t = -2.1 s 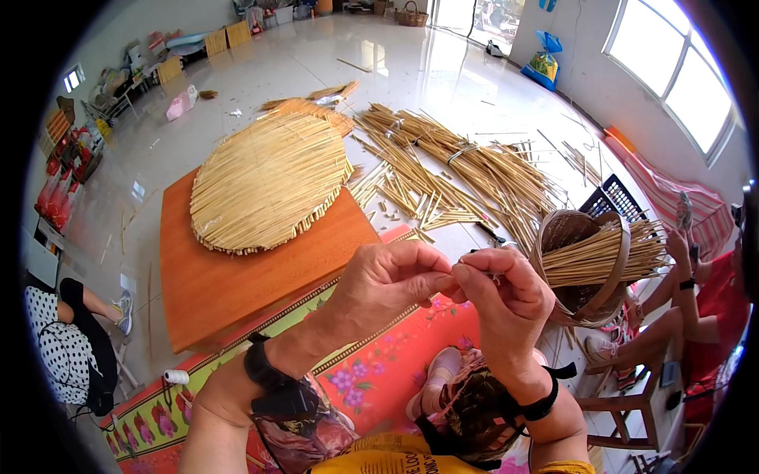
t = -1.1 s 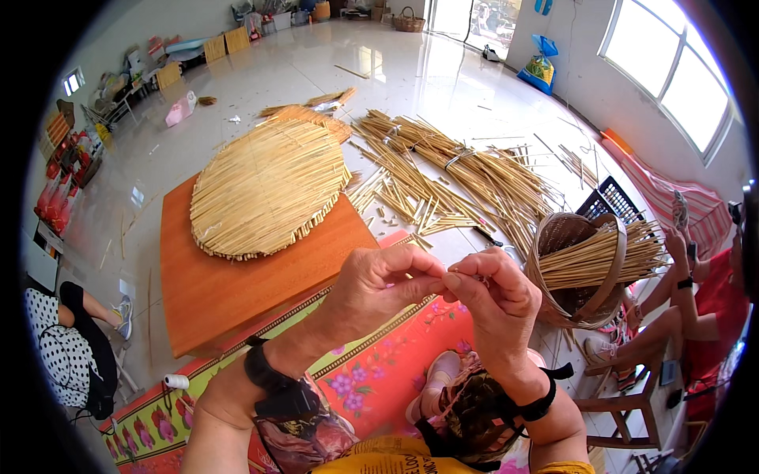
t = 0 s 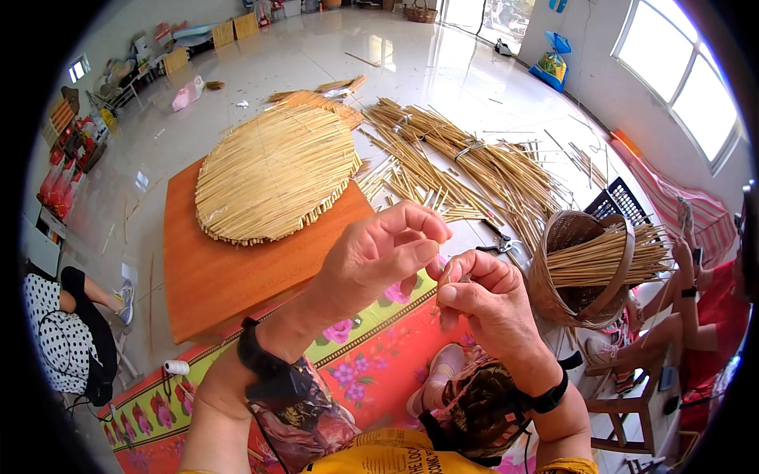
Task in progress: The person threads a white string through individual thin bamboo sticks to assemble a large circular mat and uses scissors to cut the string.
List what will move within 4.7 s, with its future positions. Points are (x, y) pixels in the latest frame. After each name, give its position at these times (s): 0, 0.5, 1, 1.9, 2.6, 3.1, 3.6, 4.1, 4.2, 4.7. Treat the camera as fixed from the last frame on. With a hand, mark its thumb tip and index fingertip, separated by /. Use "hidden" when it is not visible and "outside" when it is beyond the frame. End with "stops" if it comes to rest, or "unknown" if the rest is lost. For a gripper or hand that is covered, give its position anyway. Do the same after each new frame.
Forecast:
white string: (444, 258) (437, 284) (422, 268) (428, 280) (421, 314) (408, 311) (391, 300) (383, 308) (380, 308) (357, 338)
left hand: (433, 257)/(436, 249) (429, 278)/(446, 253) (400, 222)/(409, 231) (395, 275)/(393, 285) (342, 367)/(339, 374) (306, 367)/(307, 372) (232, 334)/(234, 341) (213, 335)/(217, 339) (212, 341)/(216, 345) (189, 381)/(194, 387)
right hand: (446, 287)/(448, 285) (440, 292)/(439, 291) (448, 296)/(447, 288) (494, 233)/(480, 244) (515, 225)/(509, 236) (534, 213)/(526, 220) (587, 231)/(582, 237) (596, 244)/(591, 247) (597, 243)/(592, 247) (613, 231)/(607, 229)

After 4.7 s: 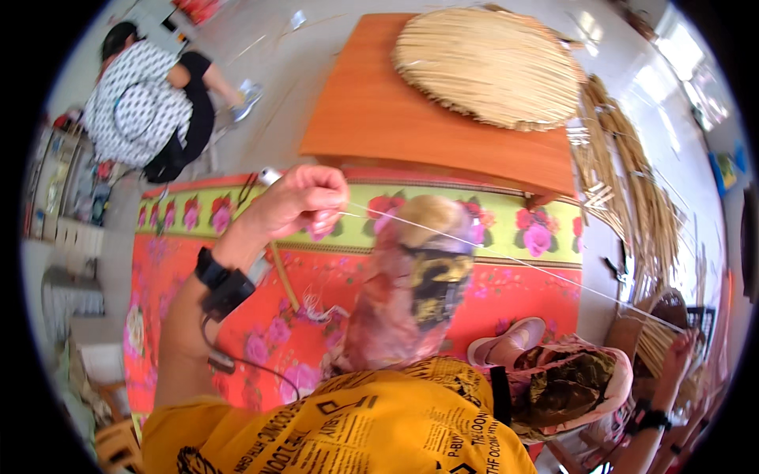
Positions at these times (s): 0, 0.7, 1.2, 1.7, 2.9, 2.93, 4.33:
white string: (510, 258) (466, 292) (434, 267) (400, 241) (436, 278) (437, 278) (431, 277)
small yellow-handled scissors: hidden hidden hidden hidden (472, 346) (468, 343) (454, 339)
left hand: (339, 196)/(338, 206) (332, 270)/(329, 273) (318, 231)/(335, 227) (322, 237)/(323, 237) (427, 313)/(432, 316) (430, 314)/(434, 318) (437, 327)/(436, 325)
right hand: (694, 336)/(692, 331) (593, 344)/(590, 340) (530, 358)/(526, 358) (493, 386)/(500, 388) (463, 361)/(451, 356) (466, 357)/(450, 353) (453, 355)/(452, 343)

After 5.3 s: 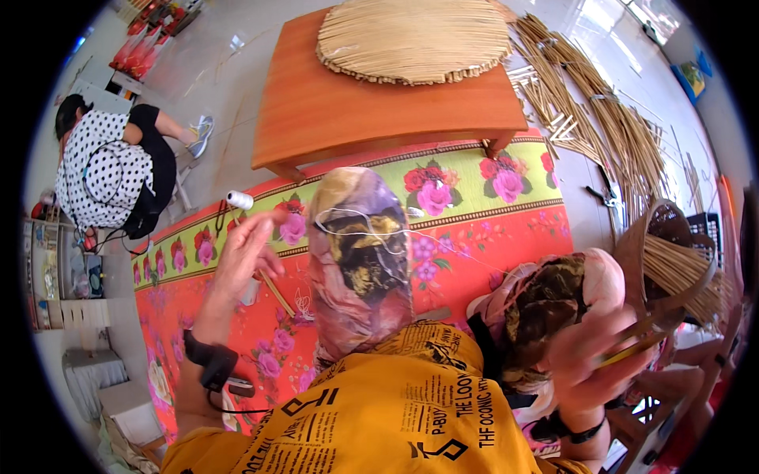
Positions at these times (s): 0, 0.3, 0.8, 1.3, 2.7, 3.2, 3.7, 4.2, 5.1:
round bamboo stick mat: (414, 36) (414, 36) (414, 36) (414, 36) (414, 36) (414, 31) (411, 27) (403, 25) (370, 93)
white string: (374, 233) (374, 233) (464, 251) (451, 263) (548, 178) (588, 163) (537, 156) (520, 152) (484, 210)
left hand: (261, 227)/(271, 226) (279, 193)/(280, 167) (449, 253)/(443, 241) (454, 252)/(445, 259) (536, 168)/(522, 189) (402, 77)/(402, 91) (397, 66)/(398, 82) (385, 60)/(385, 61) (283, 160)/(294, 159)
right hand: (625, 344)/(589, 335) (626, 294)/(619, 291) (532, 363)/(530, 361) (536, 376)/(534, 373) (591, 141)/(583, 150) (595, 124)/(594, 135) (538, 122)/(540, 131) (520, 119)/(522, 129) (481, 188)/(488, 195)

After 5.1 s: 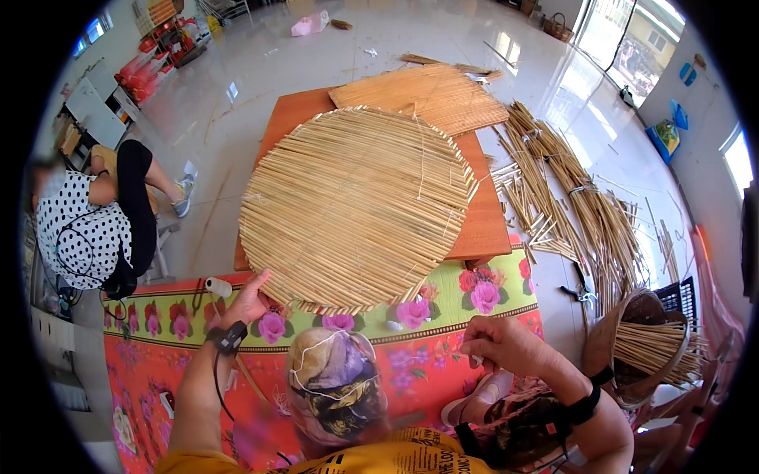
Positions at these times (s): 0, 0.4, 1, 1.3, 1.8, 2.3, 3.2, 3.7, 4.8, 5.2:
round bamboo stick mat: (357, 209) (354, 211) (353, 211) (354, 211) (350, 211) (348, 212) (349, 210) (350, 211) (358, 226) (361, 223)
white string: (465, 357) (461, 358) (445, 353) (445, 346) (446, 351) (439, 360) (447, 359) (444, 343) (442, 358) (458, 358)
left hand: (265, 269)/(276, 267) (257, 290)/(276, 288) (299, 303)/(309, 295) (303, 301)/(309, 292) (303, 301)/(310, 292) (300, 297)/(311, 289) (302, 297)/(314, 290) (303, 298)/(312, 290) (282, 307)/(293, 296) (271, 331)/(277, 332)
right hand: (466, 347)/(470, 351) (467, 356)/(470, 357) (469, 373)/(470, 367) (470, 373)/(470, 367) (470, 371)/(472, 366) (471, 368)/(473, 366) (472, 372)/(473, 366) (473, 373)/(474, 367) (472, 375)/(473, 369) (473, 360)/(474, 354)

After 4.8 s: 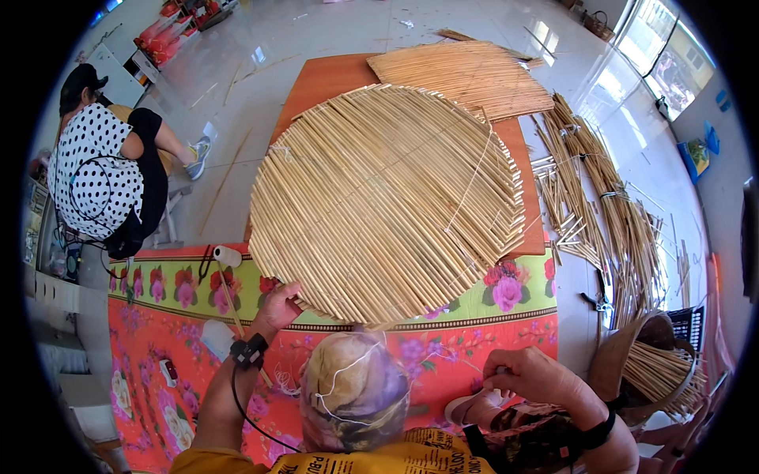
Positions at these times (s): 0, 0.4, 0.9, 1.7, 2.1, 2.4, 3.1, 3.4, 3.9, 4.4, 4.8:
white string: (463, 361) (485, 370) (502, 458) (533, 422) (491, 435) (504, 423) hidden hidden hidden hidden hidden
left hand: (294, 283)/(308, 273) (281, 311)/(286, 312) (414, 471)/(424, 471) (330, 341)/(341, 341) (460, 354)/(459, 353) (334, 286)/(338, 289) (303, 294)/(308, 297) (283, 291)/(280, 311) (272, 285)/(291, 281) (280, 283)/(291, 277) (281, 289)/(293, 279)
right hand: (491, 383)/(493, 377) (502, 374)/(504, 368) (626, 426)/(612, 418) (618, 421)/(616, 421) (571, 439)/(569, 438) (518, 406)/(516, 405) (562, 380)/(564, 374) (572, 281)/(569, 276) (517, 212)/(516, 217) (513, 213)/(509, 215) (535, 222)/(536, 217)

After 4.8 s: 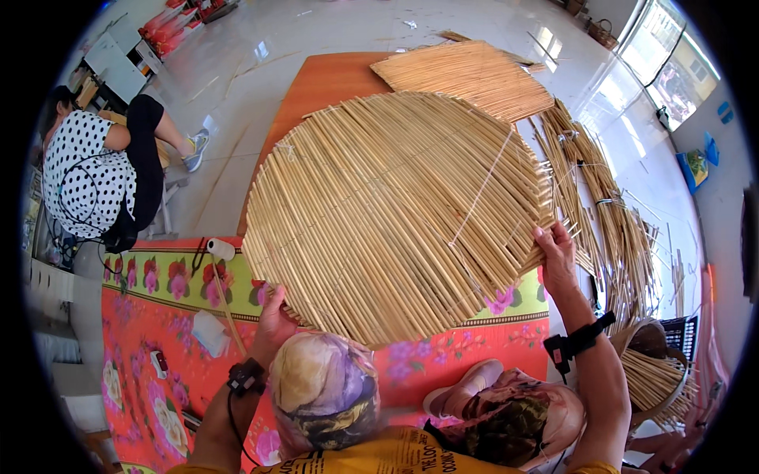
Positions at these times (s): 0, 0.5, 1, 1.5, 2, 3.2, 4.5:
round bamboo stick mat: (396, 214) (394, 222) (398, 217) (454, 202) (481, 219) (510, 219) (501, 222)
left hand: (279, 289)/(291, 279) (277, 285)/(289, 278) (280, 290)/(293, 279) (332, 250)/(340, 241) (377, 225)/(386, 216) (393, 219)/(409, 197) (272, 195)/(271, 182)
right hand: (537, 230)/(538, 225) (535, 236)/(526, 238) (541, 254)/(532, 248) (572, 287)/(571, 289) (583, 298)/(570, 298) (616, 278)/(599, 275) (592, 289)/(577, 288)

